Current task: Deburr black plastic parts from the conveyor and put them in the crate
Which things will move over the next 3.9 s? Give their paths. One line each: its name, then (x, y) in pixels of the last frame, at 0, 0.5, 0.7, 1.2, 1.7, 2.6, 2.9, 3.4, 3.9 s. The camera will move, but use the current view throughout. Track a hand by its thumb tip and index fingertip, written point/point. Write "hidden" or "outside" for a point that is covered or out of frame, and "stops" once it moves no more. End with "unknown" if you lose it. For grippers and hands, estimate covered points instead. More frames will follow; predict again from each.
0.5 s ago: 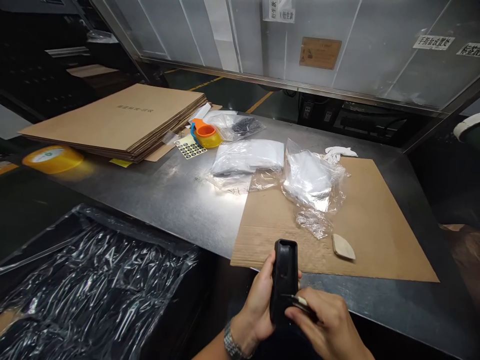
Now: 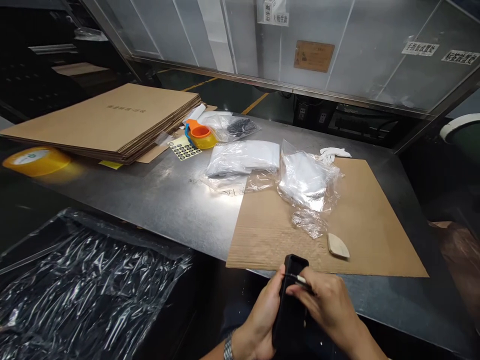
black plastic housing: (289, 302) (295, 311) (286, 302) (280, 287) (289, 313) (295, 299) (297, 301) (296, 288) (285, 292)
metal utility knife: (302, 283) (315, 266) (327, 266) (309, 294) (328, 273) (318, 278) (320, 274) (342, 278) (329, 294)
left hand: (286, 264)/(303, 288) (290, 272)/(312, 317) (283, 265)/(303, 298) (269, 262)/(287, 269) (286, 272)/(303, 296) (288, 274)/(297, 271) (288, 281)/(295, 273) (280, 260)/(301, 272) (280, 277)/(282, 257)
right hand: (292, 284)/(299, 288) (303, 264)/(310, 283) (310, 266)/(313, 281) (288, 306)/(301, 303) (307, 261)/(306, 276) (301, 277)/(302, 281) (305, 268)/(309, 290) (326, 274)/(312, 273) (335, 301)/(310, 276)

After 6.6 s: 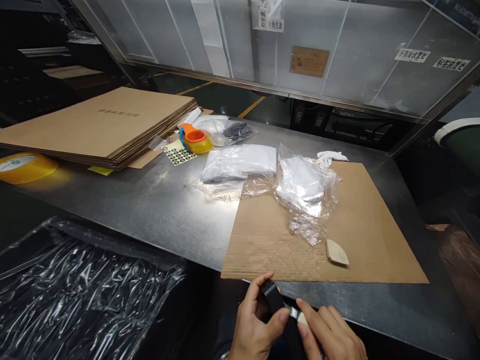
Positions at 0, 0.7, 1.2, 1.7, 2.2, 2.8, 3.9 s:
black plastic housing: (276, 310) (279, 313) (279, 313) (280, 312) (282, 317) (286, 324) (280, 330)
metal utility knife: hidden (295, 309) (296, 309) (295, 294) (304, 290) (311, 291) (317, 290)
left hand: (286, 311)/(273, 276) (289, 320)/(277, 278) (289, 320)/(278, 279) (287, 315)/(280, 281) (296, 329)/(289, 289) (291, 319)/(297, 287) (287, 306)/(300, 311)

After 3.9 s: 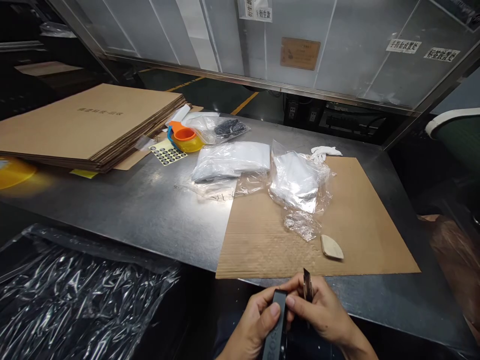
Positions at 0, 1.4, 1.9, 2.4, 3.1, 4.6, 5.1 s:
black plastic housing: (276, 326) (287, 244) (287, 244) hidden hidden hidden (277, 273)
metal utility knife: (307, 288) (340, 217) (341, 234) stops
small clear plastic bag: hidden hidden hidden hidden (314, 192) (269, 233) (265, 236)
right hand: (286, 296)/(279, 295) (346, 220)/(341, 216) (300, 207)/(300, 207) (304, 197)/(307, 197) (320, 181)/(322, 189) unknown

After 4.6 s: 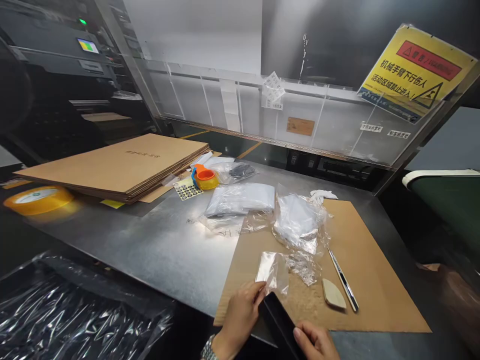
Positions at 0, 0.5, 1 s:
black plastic housing: hidden (278, 323) (280, 308)
small clear plastic bag: (271, 273) (267, 276) (277, 298)
left hand: (263, 288)/(269, 288) (271, 306)/(278, 305) (263, 290)/(273, 292)

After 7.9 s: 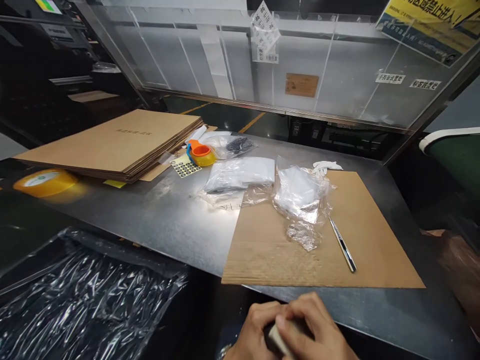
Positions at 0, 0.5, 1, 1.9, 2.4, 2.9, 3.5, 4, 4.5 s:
black plastic housing: (276, 335) (278, 313) (276, 306) (277, 345) (274, 305) (260, 295) (273, 304) (284, 317) (286, 318)
beige wedge-shaped sanding pad: (279, 340) (296, 304) (290, 310) (278, 321) (270, 327) (288, 315) (317, 252) (321, 253) (321, 253)
left hand: (293, 343)/(291, 341) (277, 310)/(288, 276) (263, 269)/(291, 270) (273, 284)/(308, 303) (268, 271)/(289, 279) (260, 263)/(274, 278) (282, 290)/(283, 279) (293, 326)/(300, 296) (292, 321)/(301, 302)
right hand: (289, 336)/(279, 319) (301, 317)/(293, 284) unknown

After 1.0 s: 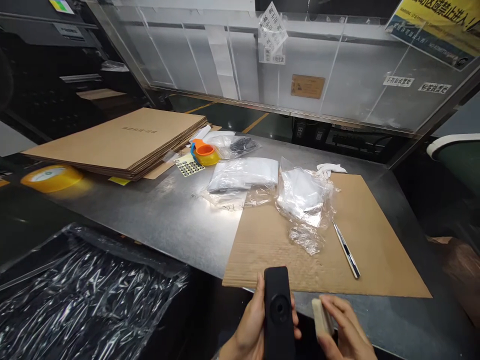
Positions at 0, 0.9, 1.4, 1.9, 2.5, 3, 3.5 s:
black plastic housing: (278, 312) (279, 353) (276, 311) (262, 300) (276, 310) (287, 324) (289, 326)
beige wedge-shaped sanding pad: (293, 316) (281, 328) (272, 334) (291, 321) (321, 256) (325, 258) (325, 258)
left hand: (265, 273)/(293, 274) (276, 288)/(311, 309) (270, 274)/(292, 284) (262, 267)/(277, 282) (285, 296)/(286, 284) (296, 335)/(304, 302) (295, 329)/(304, 308)

